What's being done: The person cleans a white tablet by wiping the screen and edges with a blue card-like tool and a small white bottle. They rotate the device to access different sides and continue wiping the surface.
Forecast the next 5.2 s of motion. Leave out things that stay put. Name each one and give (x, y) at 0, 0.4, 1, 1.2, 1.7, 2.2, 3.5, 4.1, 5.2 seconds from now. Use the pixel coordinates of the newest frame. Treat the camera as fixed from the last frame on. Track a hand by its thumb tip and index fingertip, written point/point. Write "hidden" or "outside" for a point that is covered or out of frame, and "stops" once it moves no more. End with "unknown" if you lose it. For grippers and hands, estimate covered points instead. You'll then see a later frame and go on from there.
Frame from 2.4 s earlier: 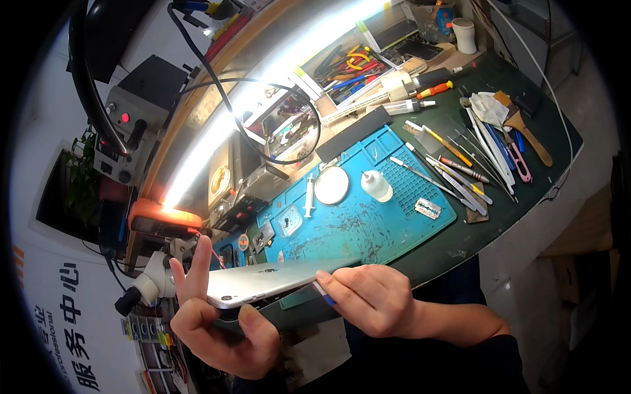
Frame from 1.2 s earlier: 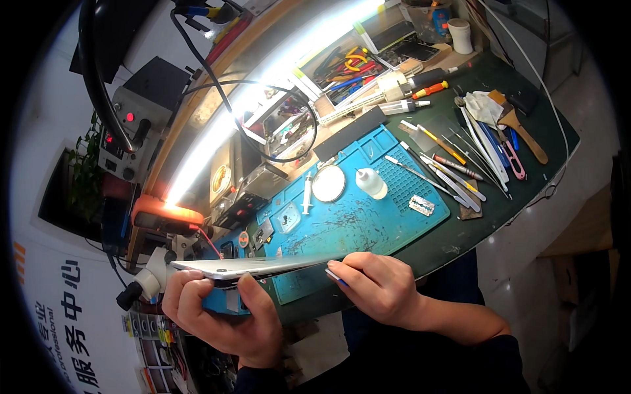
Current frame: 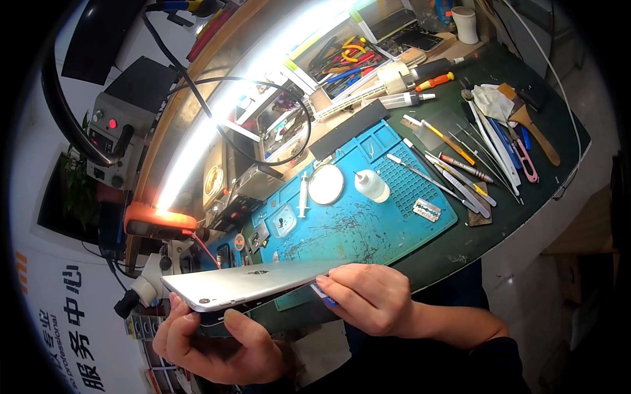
small blue and white card: (322, 295) (322, 295) (332, 289) (338, 285) (345, 282) (330, 289) (348, 278) (326, 285) (334, 284)
right hand: (329, 291)/(324, 280) (327, 292)/(323, 279) (336, 288)/(332, 273) (341, 284)/(339, 271) (354, 287)/(349, 272) (338, 288)/(332, 274) (358, 283)/(354, 270) (342, 289)/(334, 271) (347, 287)/(343, 273)

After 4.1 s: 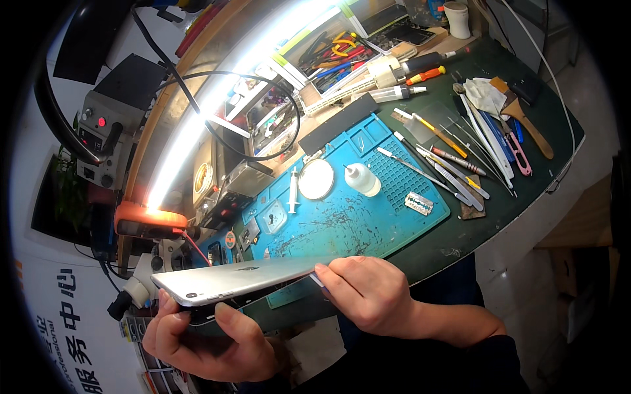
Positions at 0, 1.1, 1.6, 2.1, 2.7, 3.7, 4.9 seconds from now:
white tablet with silver back: (246, 277) (245, 278) (244, 278) (242, 279) (252, 276) (199, 286) (216, 306)
small blue and white card: (317, 281) (326, 279) (322, 277) (319, 275) (371, 231) hidden (376, 234)
left hand: (208, 316)/(172, 310) (208, 315)/(175, 309) (211, 316)/(176, 311) (213, 310)/(177, 306) (209, 306)/(174, 300) (176, 263)/(140, 251) (299, 384)/(219, 343)
right hand: (334, 285)/(326, 267) (339, 283)/(335, 268) (334, 280)/(329, 266) (332, 281)/(326, 265) (376, 243)/(371, 221) (222, 257)/(214, 254) (170, 238)/(190, 223)

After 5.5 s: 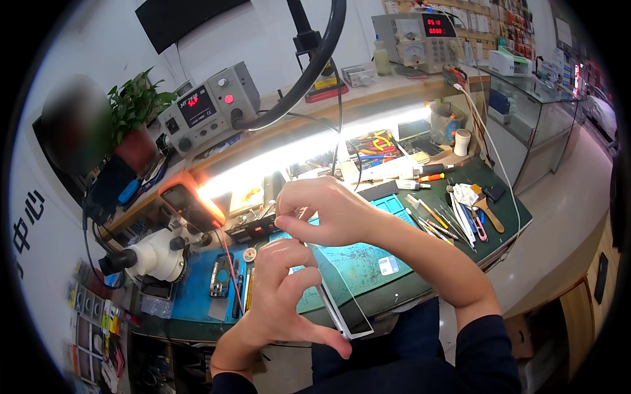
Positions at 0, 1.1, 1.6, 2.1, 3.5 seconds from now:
white tablet with silver back: (320, 278) (315, 298) (305, 317) (316, 324) (333, 311)
left hand: (352, 349)/(321, 279) (356, 326)/(328, 318) (325, 355)/(316, 360) (296, 357)/(282, 351) (337, 356)/(336, 344)
right hand: (285, 223)/(289, 220) (367, 311)/(347, 290) (354, 291)/(331, 291) (358, 296)/(338, 290) (396, 263)/(398, 247)

